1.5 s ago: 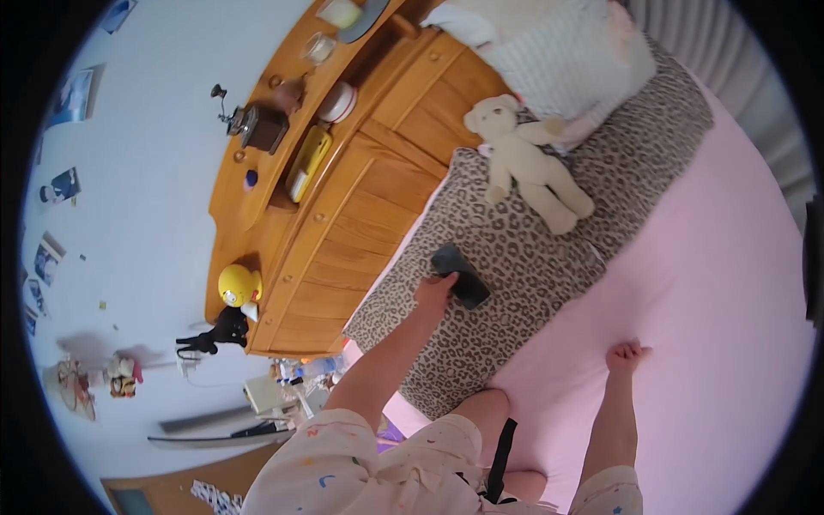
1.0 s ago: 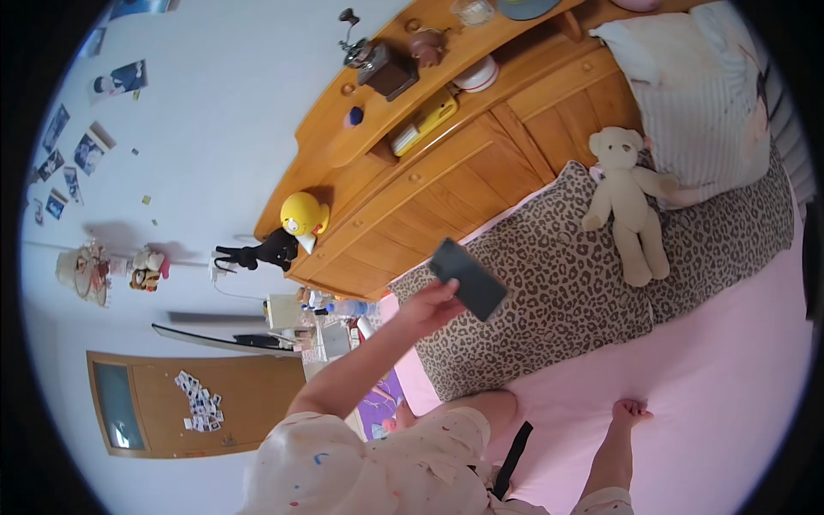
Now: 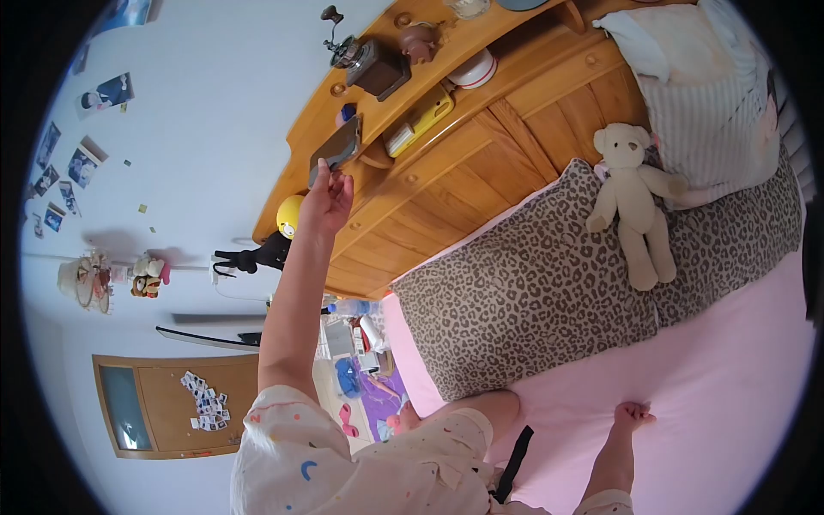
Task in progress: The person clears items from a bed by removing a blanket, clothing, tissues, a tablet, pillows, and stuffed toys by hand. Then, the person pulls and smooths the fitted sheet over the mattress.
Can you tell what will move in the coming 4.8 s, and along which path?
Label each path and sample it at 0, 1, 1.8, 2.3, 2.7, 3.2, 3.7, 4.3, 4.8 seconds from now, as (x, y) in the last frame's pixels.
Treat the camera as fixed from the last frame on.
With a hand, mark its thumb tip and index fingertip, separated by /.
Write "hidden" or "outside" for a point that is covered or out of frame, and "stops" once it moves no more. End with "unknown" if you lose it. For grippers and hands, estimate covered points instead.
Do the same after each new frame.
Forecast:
cushion printed with a person in a striped shirt: (695, 100) (754, 170) (678, 502) (678, 502) (658, 507) (653, 464) stops
cream teddy bear: (633, 200) (633, 200) (634, 200) (633, 352) (578, 448) (567, 441) (571, 440) (575, 447) (548, 466)
left hand: (319, 160)/(332, 169) (774, 158)/(757, 144) (653, 199)/(618, 169) (639, 362)/(639, 316) (587, 454)/(598, 436) (593, 430)/(591, 422) (592, 427)/(590, 421) (593, 438)/(597, 430) (545, 458)/(553, 453)
right hand: (658, 414)/(645, 411) (657, 417)/(646, 412) (656, 418)/(645, 412) (655, 414)/(646, 411) (582, 481)/(577, 472) outside outside stops

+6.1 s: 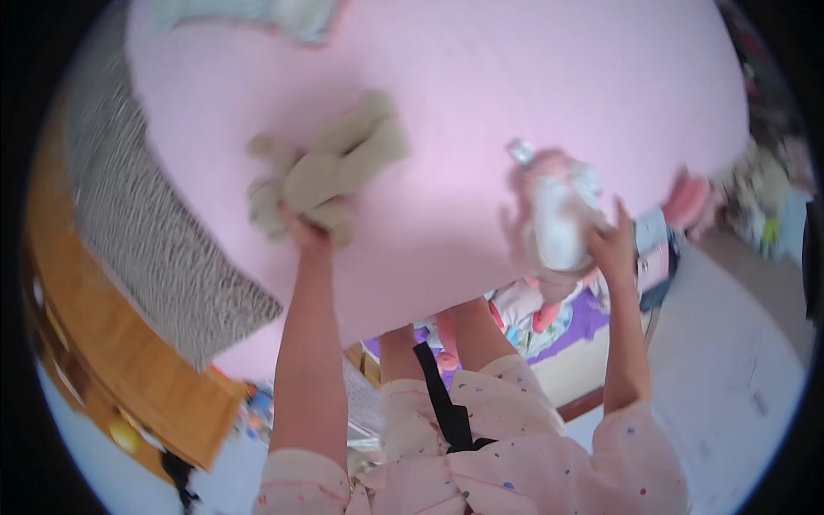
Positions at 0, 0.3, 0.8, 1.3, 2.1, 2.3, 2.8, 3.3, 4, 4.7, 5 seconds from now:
cream teddy bear: (322, 174) (322, 181) (322, 176) (322, 176) (322, 176) (322, 176) (322, 176) (322, 176) (322, 176) (432, 238) (590, 366)
pink headband: (541, 257) (496, 271) (337, 340) (285, 465) (243, 448) (240, 447) (235, 445) (245, 450) stops
small white and pink plush toy: (559, 206) (559, 206) (559, 206) (559, 206) (559, 206) (559, 206) (559, 206) (559, 206) (559, 206) (603, 274) hidden
left hand: (284, 190)/(305, 168) (289, 219)/(309, 201) (311, 397)/(316, 382) (284, 482)/(274, 484) (240, 462)/(234, 460) (240, 461)/(235, 461) (236, 457)/(228, 455) (246, 441)/(240, 439) (312, 282)/(315, 268) (441, 284)/(440, 274) (547, 331)/(546, 306)
right hand: (591, 225)/(616, 198) (507, 267)/(502, 250) (320, 349)/(324, 353) (283, 330)/(302, 336) (287, 324)/(305, 331) (286, 325)/(305, 332) (287, 324)/(306, 332) (285, 323)/(303, 332) (460, 229)/(474, 197) (602, 299)/(615, 271) (647, 289)/(652, 282)

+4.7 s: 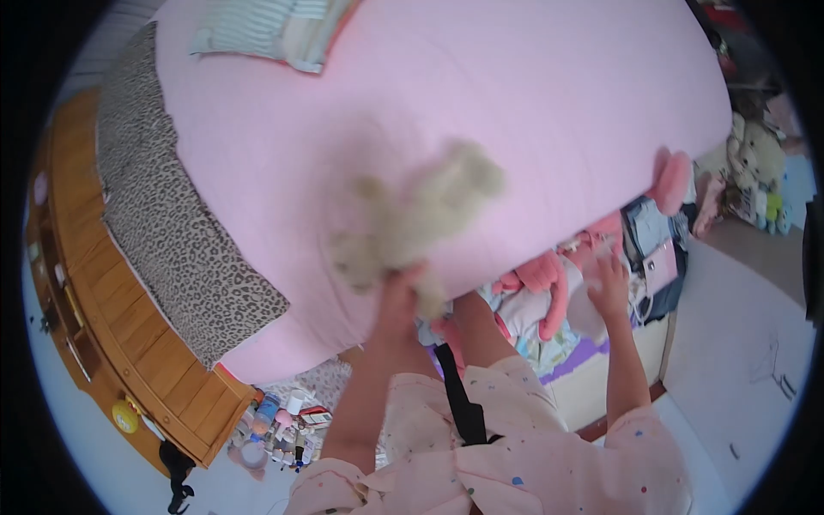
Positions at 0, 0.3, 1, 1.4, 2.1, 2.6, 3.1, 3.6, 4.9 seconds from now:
cushion printed with a person in a striped shirt: (273, 26) (273, 26) (273, 26) (319, 28) (604, 342) (414, 410) hidden hidden hidden
cream teddy bear: (412, 225) (580, 343) hidden hidden hidden hidden hidden hidden hidden
leopard-print pillow: (193, 273) (193, 273) (193, 273) (193, 273) (193, 273) (200, 270) (240, 268) (441, 146) (444, 109)
tiny tan trinket: hidden hidden hidden hidden hidden hidden hidden (273, 302) (266, 397)
left hand: (421, 264)/(422, 258) (531, 310)/(528, 287) (278, 195)/(296, 200) (277, 194)/(295, 198) (287, 240)/(297, 246) (204, 328)/(216, 315) (272, 370)/(271, 349) (288, 343)/(281, 337) (256, 409)/(254, 403)
right hand: (594, 286)/(602, 255) (645, 276)/(649, 269) (315, 4)/(330, 22) (452, 22)/(443, 32) (642, 351)/(642, 349) (335, 267)/(339, 254) (167, 245)/(186, 229) (506, 200)/(521, 190) (268, 240)/(266, 255)

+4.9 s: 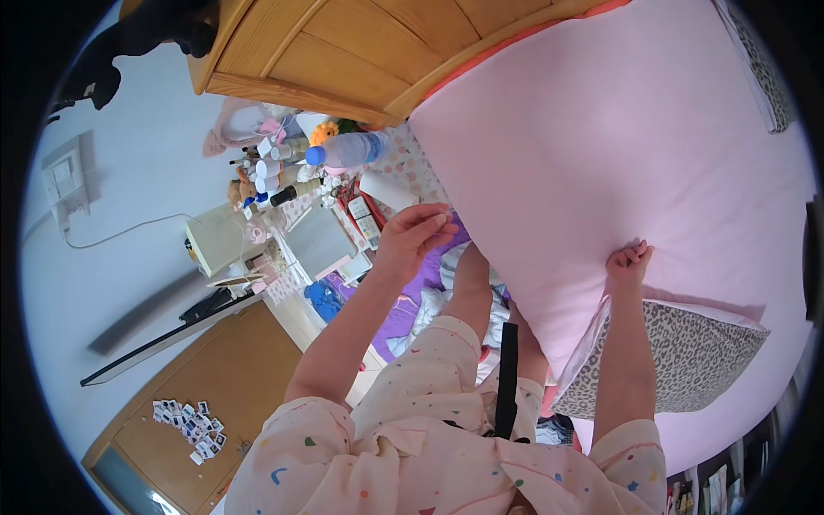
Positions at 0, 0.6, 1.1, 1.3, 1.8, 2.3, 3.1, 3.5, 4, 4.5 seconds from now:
leopard-print pillow: hidden hidden hidden hidden hidden hidden hidden (709, 224) (706, 233) (707, 411)
left hand: (437, 214)/(443, 202) (312, 200)/(316, 197) (218, 164)/(216, 160) (225, 172)/(226, 165) (625, 116)/(627, 126) (645, 68)/(654, 84) (641, 66)/(652, 85) (638, 68)/(644, 86) (646, 80)/(650, 100) (610, 317)/(599, 317)

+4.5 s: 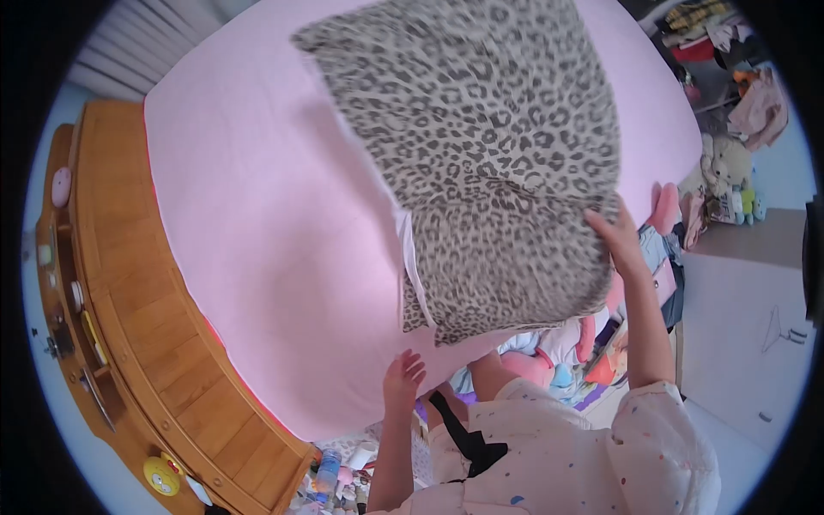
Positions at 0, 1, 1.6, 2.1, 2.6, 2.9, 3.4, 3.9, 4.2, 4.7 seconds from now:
leopard-print pillow: (415, 303) (513, 374) (588, 345) (570, 370) (570, 370) (570, 370) hidden hidden hidden hidden
leopard-print pillow: (489, 161) (574, 286) (604, 325) (598, 347) stops
pink fitted sheet: (335, 193) (335, 193) (335, 193) (335, 193) (360, 304) (356, 311) (360, 314) (365, 321) (371, 327) (370, 326)
left hand: (393, 354)/(407, 348) (428, 377)/(433, 374) (366, 408)/(368, 406) (307, 443)/(300, 438) (311, 434)/(306, 437) (306, 440)/(303, 446) (312, 443)/(307, 445) (312, 443)/(309, 445) (316, 443)/(316, 444) (306, 444)/(304, 443)
right hand: (586, 214)/(593, 185) (663, 333)/(656, 318) (601, 352)/(613, 342) (462, 347)/(452, 331) (458, 338)/(457, 331) (463, 339)/(463, 333) (469, 335)/(469, 330) (468, 335)/(475, 331) (480, 343)/(482, 346) (488, 339)/(488, 341)

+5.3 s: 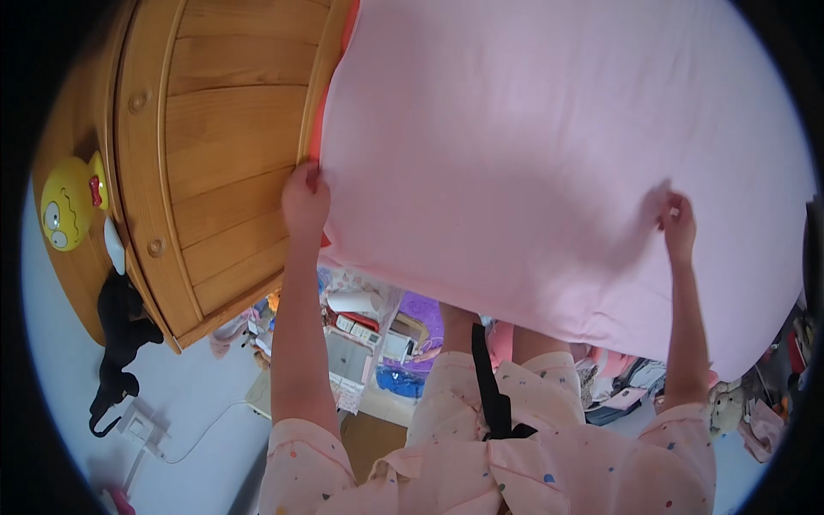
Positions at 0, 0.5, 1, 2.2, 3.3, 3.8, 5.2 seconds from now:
pink fitted sheet: (541, 148) (550, 162) (537, 165) (558, 127) (484, 167) (479, 196) (709, 334)
left hand: (321, 173)/(317, 164) (344, 84)/(328, 85) (365, 40)/(354, 33) outside (370, 230)/(357, 206) (329, 249)/(323, 251) (696, 336)/(687, 342)
right hand: (664, 198)/(667, 192) (665, 111)/(668, 113) (641, 83)/(652, 82) (640, 64)/(646, 63) (570, 120)/(569, 87) (569, 120)/(567, 87) (616, 382)/(629, 376)

